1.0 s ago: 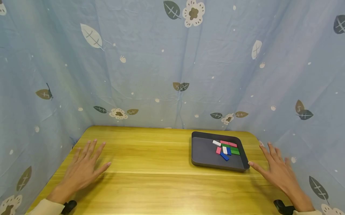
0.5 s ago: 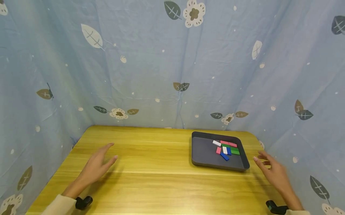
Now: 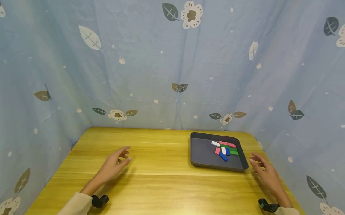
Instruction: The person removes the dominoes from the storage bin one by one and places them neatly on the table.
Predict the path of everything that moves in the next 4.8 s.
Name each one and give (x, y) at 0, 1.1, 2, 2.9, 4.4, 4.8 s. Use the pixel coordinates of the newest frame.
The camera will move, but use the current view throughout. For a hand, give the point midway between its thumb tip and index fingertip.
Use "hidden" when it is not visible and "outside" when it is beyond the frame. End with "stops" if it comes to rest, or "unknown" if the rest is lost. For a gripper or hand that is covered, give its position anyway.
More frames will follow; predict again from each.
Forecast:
left hand: (129, 153) (159, 150) (183, 145) (202, 144) (210, 153) (216, 153)
right hand: (250, 156) (245, 155) stops

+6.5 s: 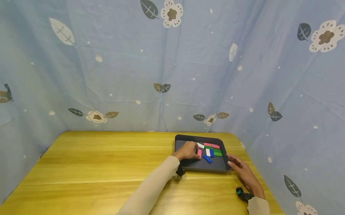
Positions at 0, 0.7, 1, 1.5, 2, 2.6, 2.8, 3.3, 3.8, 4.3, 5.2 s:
pink domino: (199, 153) (192, 146) (185, 145) (172, 146) (156, 145) (134, 146) (128, 148) (112, 149) (106, 151) (102, 151) (101, 151)
left hand: (199, 154) (191, 148) (184, 147) (171, 147) (155, 146) (133, 148) (126, 149) (110, 150) (104, 151) stops

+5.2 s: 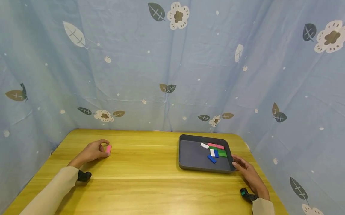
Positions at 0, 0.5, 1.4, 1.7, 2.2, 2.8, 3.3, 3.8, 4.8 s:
left hand: (109, 149) (123, 138) (161, 137) (173, 138) (187, 140) (197, 144) (202, 148) (204, 147) (202, 149)

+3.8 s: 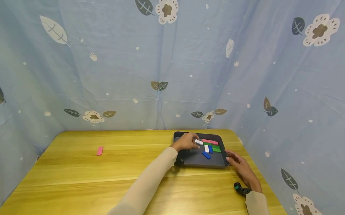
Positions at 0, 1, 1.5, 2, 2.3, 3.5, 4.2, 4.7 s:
white domino: (199, 142) (200, 145) (200, 151) (199, 150) (199, 151) (194, 142) (177, 140) (163, 138)
left hand: (198, 144) (195, 146) (196, 152) (199, 151) (198, 151) (192, 144) (175, 142) (161, 140)

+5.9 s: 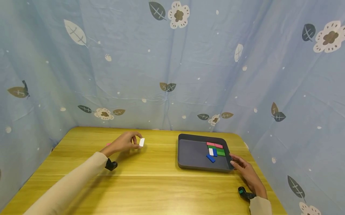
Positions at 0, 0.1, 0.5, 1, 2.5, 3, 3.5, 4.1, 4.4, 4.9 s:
white domino: (142, 142) (140, 142) (134, 143) (127, 143) (116, 146) stops
left hand: (140, 143) (138, 143) (132, 144) (125, 144) (115, 146) (117, 143) (135, 138) (160, 140) (171, 141) (193, 147)

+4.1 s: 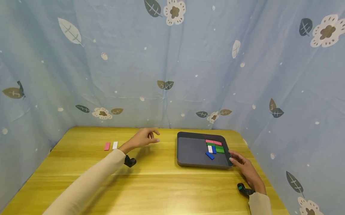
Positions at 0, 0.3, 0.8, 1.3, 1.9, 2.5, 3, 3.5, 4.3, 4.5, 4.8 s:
blue domino: (210, 156) (210, 156) (210, 156) (210, 156) (210, 156) (209, 155) (207, 153) (208, 153) (203, 150) (202, 149) (198, 146)
left hand: (158, 139) (170, 140) (191, 145) (204, 150) (207, 156) (209, 156) (206, 154) (206, 155) (202, 152) (201, 149) (197, 146)

